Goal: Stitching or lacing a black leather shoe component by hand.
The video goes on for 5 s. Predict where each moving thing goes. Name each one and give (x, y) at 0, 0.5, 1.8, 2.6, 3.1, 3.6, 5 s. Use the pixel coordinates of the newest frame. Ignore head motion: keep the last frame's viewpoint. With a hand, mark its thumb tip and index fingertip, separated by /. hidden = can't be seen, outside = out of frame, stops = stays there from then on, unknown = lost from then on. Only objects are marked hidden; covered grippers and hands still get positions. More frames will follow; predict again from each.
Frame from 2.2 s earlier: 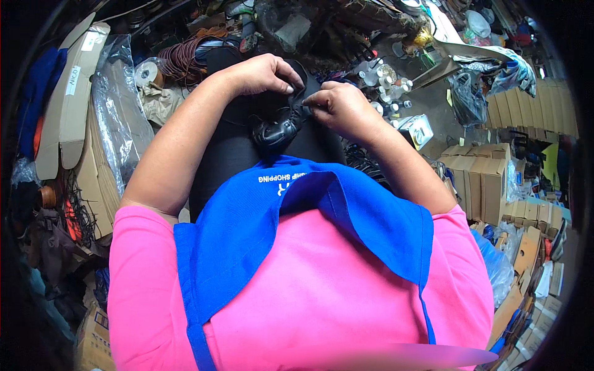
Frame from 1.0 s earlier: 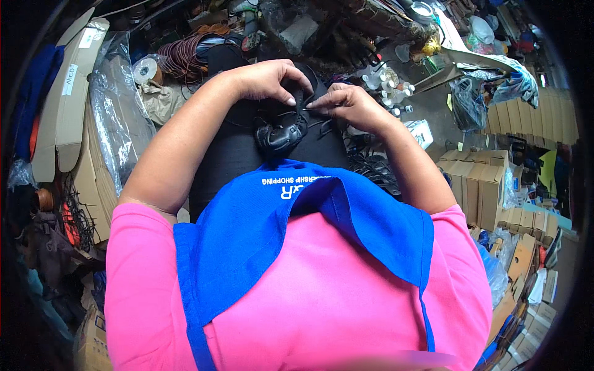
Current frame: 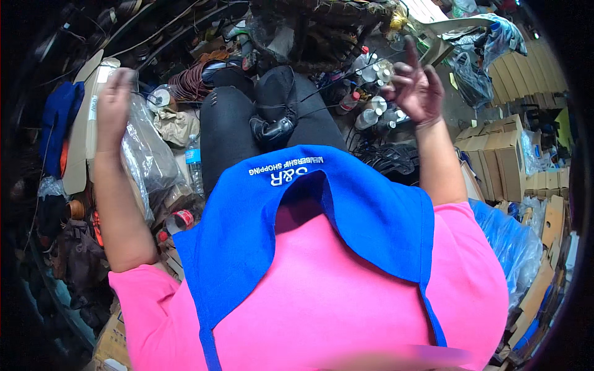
black stitching thread with needles: (316, 93) (299, 100) (279, 107) (283, 107) (289, 107) stops
left hand: (128, 76)/(130, 74) (205, 98)/(206, 82) (175, 122)/(175, 124) (248, 119)/(253, 111) (269, 113)/(274, 106) (268, 114)/(275, 107) (282, 112)/(277, 105)
right hand: (434, 67)/(401, 41) (418, 92)/(419, 81) (369, 119)/(364, 107) (313, 110)/(300, 104) (308, 105)/(297, 104) (310, 106)/(298, 105) (295, 109)/(296, 104)

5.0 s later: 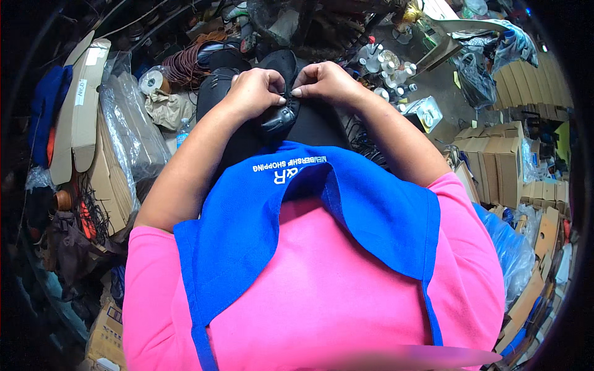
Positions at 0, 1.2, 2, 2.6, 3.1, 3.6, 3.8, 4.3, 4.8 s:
black stitching thread with needles: (290, 96) (313, 100) (310, 88) (288, 92) (276, 94) (270, 96) (276, 95) (304, 89) (300, 94)
left hand: (282, 99)/(276, 91) (272, 96)/(276, 89) (274, 95)/(277, 91) (194, 107)/(195, 101) (229, 118)/(226, 107) (20, 221)/(17, 217) (117, 124)/(113, 101) (284, 85)/(289, 60) (285, 95)/(296, 86)
right hand: (296, 96)/(297, 91) (342, 117)/(346, 116) (327, 68)/(329, 58) (351, 89)/(351, 85) (314, 100)/(311, 90) (464, 118)/(466, 113) (411, 108)/(399, 99) (316, 84)/(310, 79) (312, 98)/(304, 92)

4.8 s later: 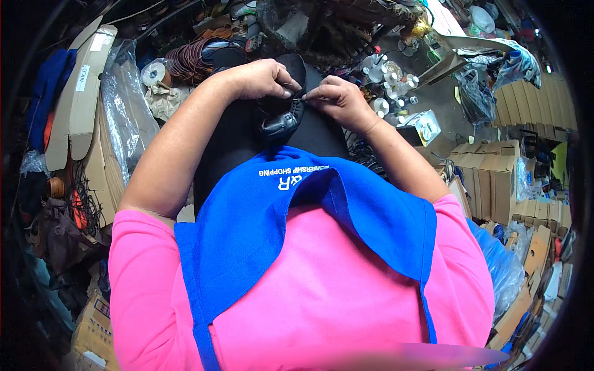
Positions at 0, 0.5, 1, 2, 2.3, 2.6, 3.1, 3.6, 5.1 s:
black stitching thread with needles: (303, 99) (294, 88) (310, 96) (301, 99) (301, 101) (306, 99) (314, 100) (302, 98) (299, 99)
left hand: (287, 99)/(299, 90) (280, 99)/(289, 87) (276, 97)/(280, 78) (191, 53)/(199, 64) (200, 69)/(198, 52) (301, 89)/(292, 60) (298, 86)/(291, 60) (290, 83)/(294, 73) (287, 92)/(302, 82)
right hand: (314, 104)/(306, 97) (311, 104)/(306, 101) (316, 83)/(314, 88) (369, 85)/(363, 99) (361, 93)/(360, 82) (309, 105)/(313, 100) (343, 107)/(360, 113) (327, 104)/(316, 94) (324, 108)/(309, 98)

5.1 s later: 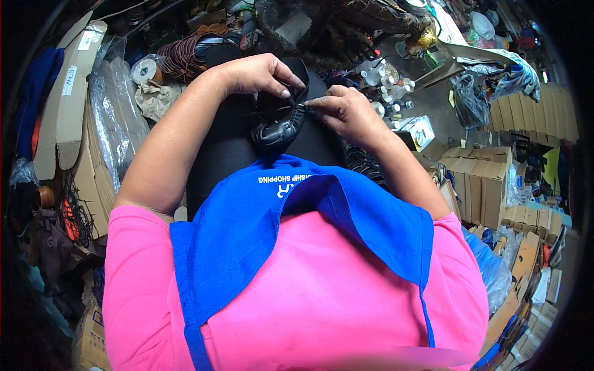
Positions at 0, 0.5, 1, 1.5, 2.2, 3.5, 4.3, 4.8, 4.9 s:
left hand: (287, 99)/(302, 88) (287, 102)/(301, 86) (270, 79)/(287, 69) (257, 103)/(265, 94) (265, 106)/(276, 96) (275, 107)/(275, 99) (282, 88)/(281, 83) (267, 104)/(266, 99) (265, 105)/(265, 100)
right hand: (324, 117)/(310, 107) (321, 108)/(308, 101) (310, 108)/(303, 99) (317, 110)/(303, 102) (318, 108)/(302, 102) (307, 109)/(301, 98) (299, 104)/(303, 102) (308, 101)/(312, 99) (310, 100)/(313, 98)

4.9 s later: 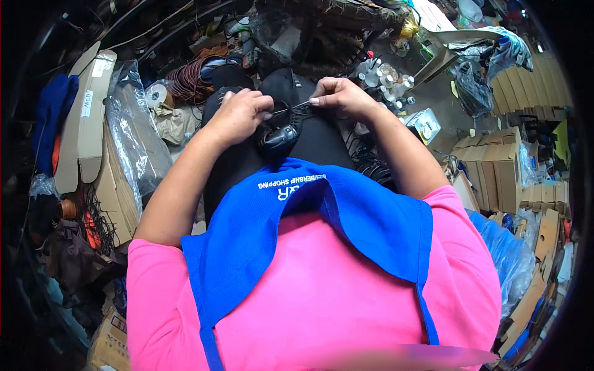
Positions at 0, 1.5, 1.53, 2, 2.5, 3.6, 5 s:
black stitching thread with needles: (293, 108) (288, 109) (288, 110) (279, 113) (271, 116) (300, 110) (301, 111)
left hand: (268, 115)/(267, 110) (195, 128)/(199, 123) (186, 131)/(189, 126) (238, 129)/(238, 125) (40, 215)/(36, 211) (292, 107)/(291, 97) (276, 116)/(274, 102)
right hand: (308, 105)/(311, 103) (364, 95)/(363, 90) (368, 92)/(369, 88) (317, 99)/(315, 98) (487, 111)/(487, 106) (308, 111)/(304, 104) (309, 114)/(310, 105)

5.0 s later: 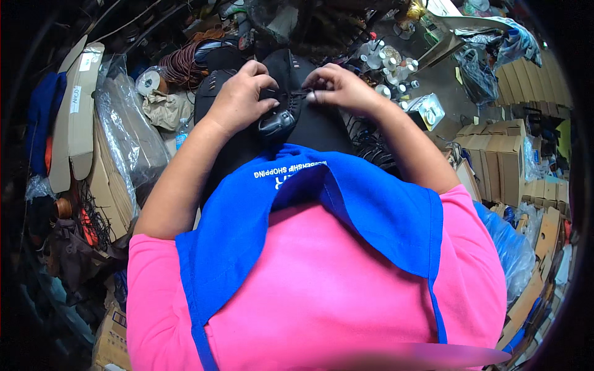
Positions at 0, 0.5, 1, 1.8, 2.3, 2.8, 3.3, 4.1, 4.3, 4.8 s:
black leather shoe upper: (278, 109) (273, 106) (273, 106) (286, 98) (291, 107) (280, 117) (276, 116) (283, 111) stops
black stitching thread with needles: (299, 94) (301, 88) (301, 94) (306, 91) (311, 99) (297, 102) (312, 103) (288, 107) stops
left hand: (272, 99)/(269, 85) (216, 56)/(228, 58) (203, 62)/(211, 76) (268, 122)/(266, 103) (284, 138)/(272, 126) (296, 91)/(292, 65) (298, 94)/(293, 72) (284, 92)/(300, 81) (282, 93)/(300, 83) (289, 93)/(301, 79)
right hand: (307, 97)/(308, 87) (346, 43)/(327, 48) (356, 68)/(347, 84) (302, 79)/(321, 77) (295, 80)/(310, 81) (300, 107)/(311, 98) (331, 110)/(340, 112) (324, 102)/(312, 96) stops

